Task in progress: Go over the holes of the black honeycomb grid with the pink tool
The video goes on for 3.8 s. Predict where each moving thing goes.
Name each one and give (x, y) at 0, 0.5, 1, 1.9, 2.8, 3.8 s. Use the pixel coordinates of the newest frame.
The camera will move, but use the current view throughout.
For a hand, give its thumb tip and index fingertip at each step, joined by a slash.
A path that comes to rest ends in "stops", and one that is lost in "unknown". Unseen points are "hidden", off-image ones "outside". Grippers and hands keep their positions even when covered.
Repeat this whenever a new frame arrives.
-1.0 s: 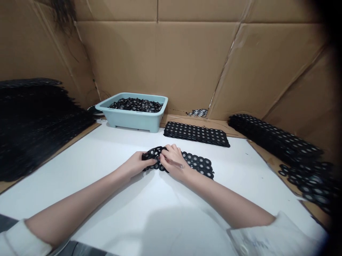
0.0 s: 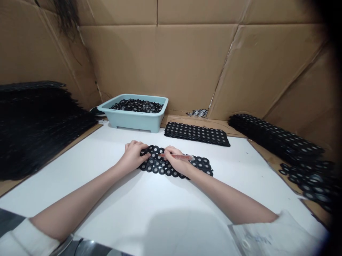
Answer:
pink pen-like tool: (177, 156) (179, 156) (178, 156) (171, 164) (177, 158) (170, 160)
left hand: (151, 154)/(149, 154) (155, 157)/(150, 157) (153, 156)/(152, 158) (154, 158)/(154, 163) (150, 151)/(152, 150) (152, 155)/(151, 160)
right hand: (166, 151)/(165, 157) (167, 151)/(167, 158) (167, 151)/(167, 160) (161, 156)/(165, 164) (165, 151)/(166, 159) (161, 154)/(164, 161)

